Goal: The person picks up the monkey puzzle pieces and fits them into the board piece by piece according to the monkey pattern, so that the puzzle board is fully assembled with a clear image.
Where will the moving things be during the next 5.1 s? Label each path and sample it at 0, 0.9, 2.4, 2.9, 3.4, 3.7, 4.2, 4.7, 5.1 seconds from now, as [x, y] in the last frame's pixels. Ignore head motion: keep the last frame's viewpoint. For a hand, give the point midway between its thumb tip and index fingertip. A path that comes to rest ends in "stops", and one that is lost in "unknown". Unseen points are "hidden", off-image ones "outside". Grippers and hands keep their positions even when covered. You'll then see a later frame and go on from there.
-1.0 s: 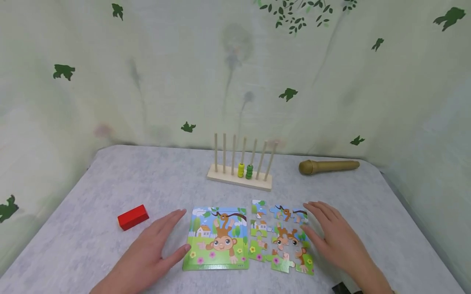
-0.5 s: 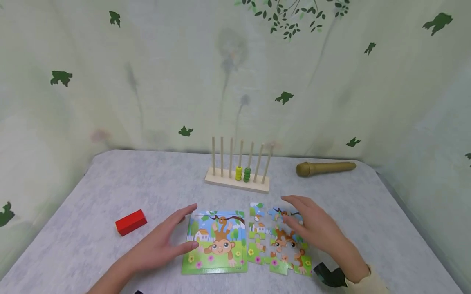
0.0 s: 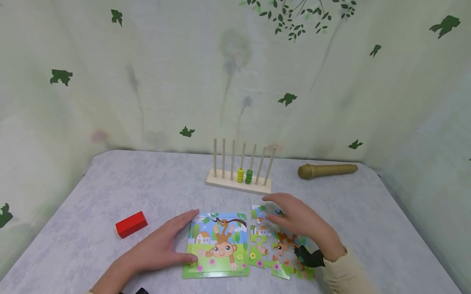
puzzle corner piece with sky, leaves and roof: [258, 212] [258, 212] [259, 212] [257, 211] [253, 211] [251, 211] [246, 208] [236, 209] [229, 212]
left hand: [192, 234] [189, 243] stops
right hand: [258, 208] [255, 215] [255, 215] [253, 214] [248, 215] [246, 215] [241, 211] [232, 212] [224, 215]

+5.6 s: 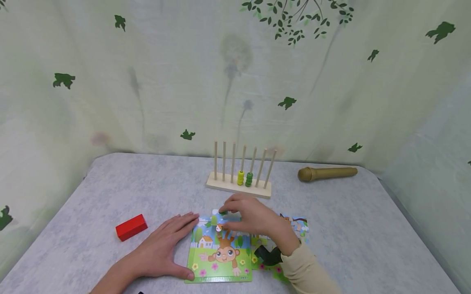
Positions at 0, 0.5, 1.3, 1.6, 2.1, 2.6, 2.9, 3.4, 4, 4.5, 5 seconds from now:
puzzle corner piece with sky, leaves and roof: [219, 218] [210, 222] [205, 227] stops
right hand: [215, 220] [206, 224] [201, 231] [201, 231] [200, 231] [200, 229] [203, 226] [208, 219] [225, 219] [235, 220] [245, 216]

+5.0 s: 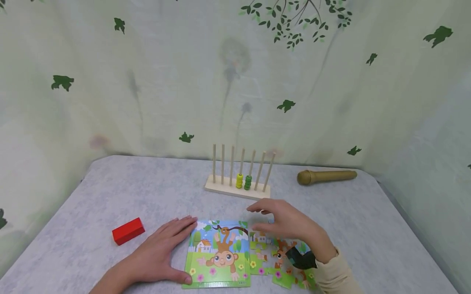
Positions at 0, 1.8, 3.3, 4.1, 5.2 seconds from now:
puzzle edge piece with branch and monkey tail: hidden [282, 222] [280, 222] [276, 220] [272, 219]
right hand: [243, 219] [269, 219] [268, 221] [263, 222] [260, 220]

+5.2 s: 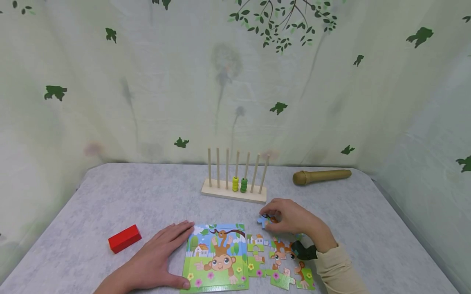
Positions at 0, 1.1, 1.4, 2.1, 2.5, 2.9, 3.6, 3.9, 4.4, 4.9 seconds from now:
puzzle edge piece with branch and monkey tail: [268, 220] [255, 221] [251, 221] [243, 220] [234, 218] [227, 221] [221, 230] [219, 232] stops
right hand: [256, 221] [241, 223] [236, 223] [229, 222] [220, 219] [214, 222] [206, 232] [204, 234] stops

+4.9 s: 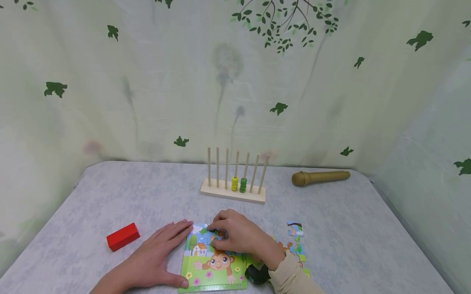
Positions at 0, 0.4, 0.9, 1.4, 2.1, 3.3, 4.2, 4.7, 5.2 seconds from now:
right hand: [202, 236] [202, 236] [202, 237] [204, 236] [203, 236] [227, 225] [251, 230] [260, 230] [268, 228]

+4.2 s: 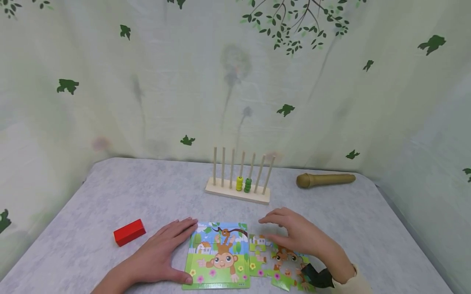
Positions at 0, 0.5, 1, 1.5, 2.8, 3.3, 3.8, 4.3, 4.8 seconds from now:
puzzle corner piece with branch end and cloud: [300, 230] [300, 230] [300, 230] [300, 230] [300, 231] [300, 232] [298, 229] [295, 228] [288, 227]
right hand: [256, 230] [265, 231] [273, 229] [281, 226] [289, 231] [290, 232] [289, 229] [285, 227] [279, 226]

